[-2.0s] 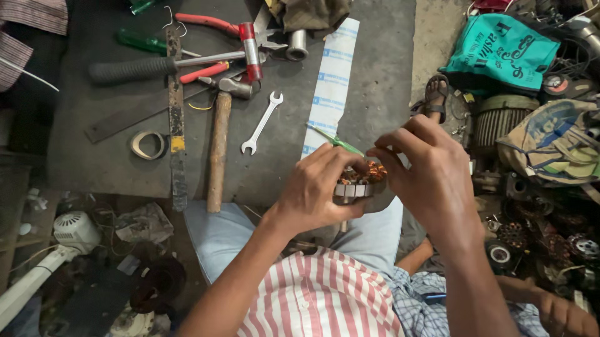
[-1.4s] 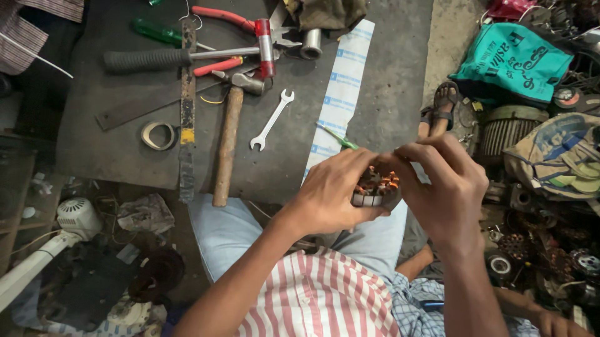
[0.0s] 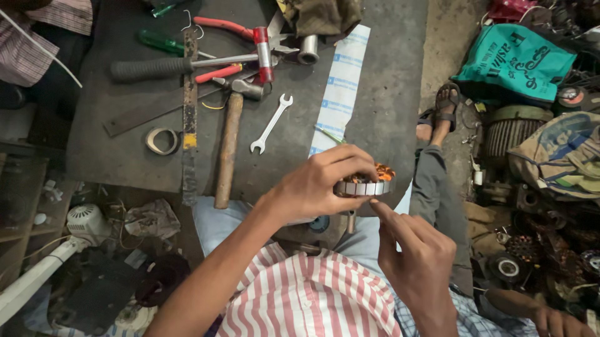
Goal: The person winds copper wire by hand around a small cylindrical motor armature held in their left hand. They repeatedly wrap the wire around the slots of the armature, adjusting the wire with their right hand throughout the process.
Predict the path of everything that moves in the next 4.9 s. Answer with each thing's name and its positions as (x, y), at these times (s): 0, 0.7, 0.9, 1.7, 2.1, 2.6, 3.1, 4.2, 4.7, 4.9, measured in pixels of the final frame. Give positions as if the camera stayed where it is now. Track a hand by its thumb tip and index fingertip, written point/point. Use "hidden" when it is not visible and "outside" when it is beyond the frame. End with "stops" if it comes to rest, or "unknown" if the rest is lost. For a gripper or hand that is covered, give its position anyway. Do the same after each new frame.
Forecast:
small motor armature with copper windings: (365, 183) (366, 173) (367, 173) (366, 176) (365, 180) (360, 181) (364, 171) (369, 184) (372, 194) (373, 191)
left hand: (362, 201)/(371, 175) (365, 183)/(366, 157) (366, 186)/(365, 159) (371, 192)/(368, 158) (378, 200)/(374, 153) (374, 202)/(370, 160) (373, 183)/(368, 158) (379, 194)/(384, 172) (377, 208)/(376, 180) (379, 209)/(374, 172)
right hand: (385, 220)/(375, 200) (388, 213)/(375, 185) (400, 203)/(397, 188) (390, 153)/(395, 142) (382, 149)/(388, 140) (384, 156)/(391, 148) (387, 204)/(386, 193) (410, 183)/(416, 171) (398, 161)/(403, 152) (399, 160)/(401, 153)

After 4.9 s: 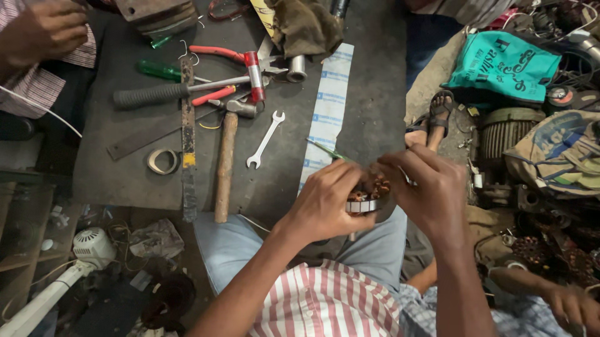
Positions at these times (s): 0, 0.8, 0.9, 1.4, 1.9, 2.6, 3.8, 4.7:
small motor armature with copper windings: (364, 197) (359, 186) (358, 185) (362, 186) (363, 191) (361, 190) (354, 180) (354, 184)
left hand: (371, 214)/(364, 179) (373, 200)/(366, 173) (373, 199)/(365, 173) (376, 199)/(370, 174) (374, 205)/(371, 181) (373, 202)/(368, 180) (364, 188)/(364, 168) (365, 194)/(362, 170)
right hand: (385, 166)/(386, 159) (397, 199)/(404, 195) (389, 211)/(396, 205) (373, 216)/(384, 211) (382, 216)/(390, 213) (385, 224)/(391, 221) (408, 193)/(403, 178) (383, 157)/(383, 152)

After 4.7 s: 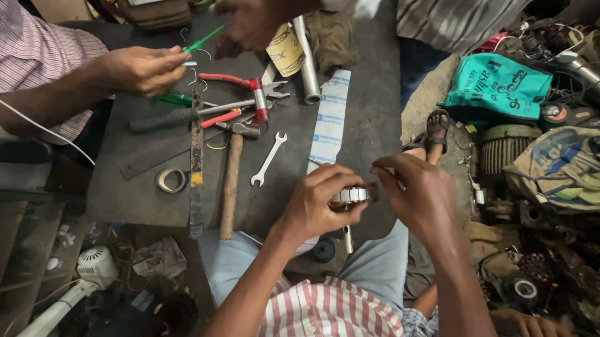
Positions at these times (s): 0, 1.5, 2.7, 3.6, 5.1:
small motor armature with copper windings: (351, 196) (351, 199) (354, 190) (357, 178) (353, 189)
left hand: (361, 205)/(358, 182) (360, 216)/(357, 192) (357, 202)/(352, 176) (353, 187)/(336, 176) (360, 198)/(352, 176)
right hand: (378, 169)/(377, 164) (374, 232)/(373, 217) (379, 229)/(367, 202) (381, 225)/(367, 189) (386, 207)/(394, 207)

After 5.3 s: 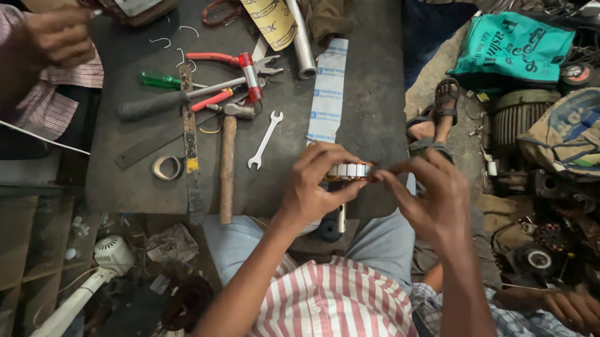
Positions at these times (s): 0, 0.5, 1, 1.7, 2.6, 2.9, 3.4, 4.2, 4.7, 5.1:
small motor armature with copper windings: (349, 171) (347, 176) (348, 183) (357, 195) (356, 193) (355, 192) (358, 188) (358, 181) (359, 186) (358, 188)
left hand: (360, 181)/(351, 159) (360, 187)/(348, 164) (366, 199)/(349, 168) (373, 215)/(368, 176) (366, 219)/(362, 191) (357, 215)/(360, 190) (357, 206)/(363, 182) (366, 193)/(367, 169) (372, 196)/(367, 175) (371, 200)/(369, 180)
right hand: (381, 177)/(393, 171) (375, 167)/(387, 159) (366, 166)/(372, 154) (370, 176)/(380, 166) (376, 199)/(386, 196) (374, 218)/(378, 208) (375, 218)/(374, 204) (390, 217)/(380, 194) (401, 191)/(405, 183) (398, 186)/(403, 178)

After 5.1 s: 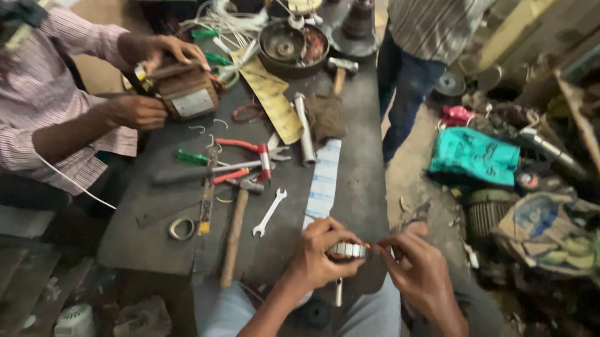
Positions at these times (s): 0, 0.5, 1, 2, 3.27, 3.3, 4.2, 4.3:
small motor armature with copper windings: (348, 250) (348, 258) (356, 259) (355, 251) (352, 240) (351, 240) (345, 249) (340, 244)
left hand: (359, 262)/(356, 243) (361, 268)/(357, 250) (367, 274)/(364, 241) (365, 267)/(362, 248) (360, 253)/(359, 229) (360, 253)/(359, 230) (348, 245)/(354, 238) (343, 240)/(345, 237)
right hand: (381, 251)/(385, 244) (378, 246)/(377, 237) (370, 231)/(379, 229) (387, 290)/(396, 283) (393, 264)/(383, 248) (393, 260)/(384, 246) (373, 232)/(369, 224) (364, 233)/(365, 227)

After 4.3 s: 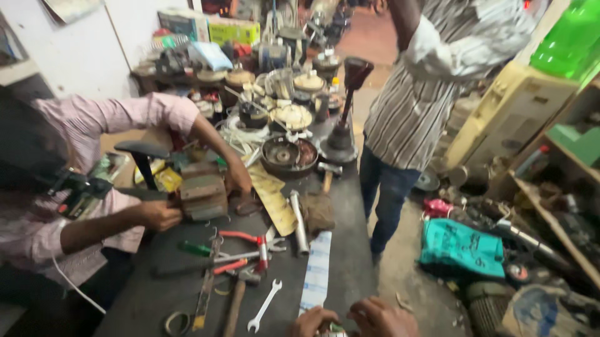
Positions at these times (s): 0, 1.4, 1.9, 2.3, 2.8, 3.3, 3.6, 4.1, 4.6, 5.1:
small motor armature with copper windings: (332, 330) outside (343, 335) (344, 332) (344, 331) (344, 324) (347, 319) (344, 324) (347, 331) outside
left hand: (334, 325)/(336, 322) outside/(353, 326) outside/(353, 330) outside/(352, 327) outside/(353, 321) outside/(355, 312) (350, 325)/(350, 301) (352, 333)/(347, 310) outside/(353, 323) outside/(356, 329)
right hand: (354, 317)/(355, 310) (361, 318)/(366, 314) outside/(374, 333) outside outside outside outside/(360, 334) outside (375, 328)/(378, 324) (369, 326)/(371, 321)

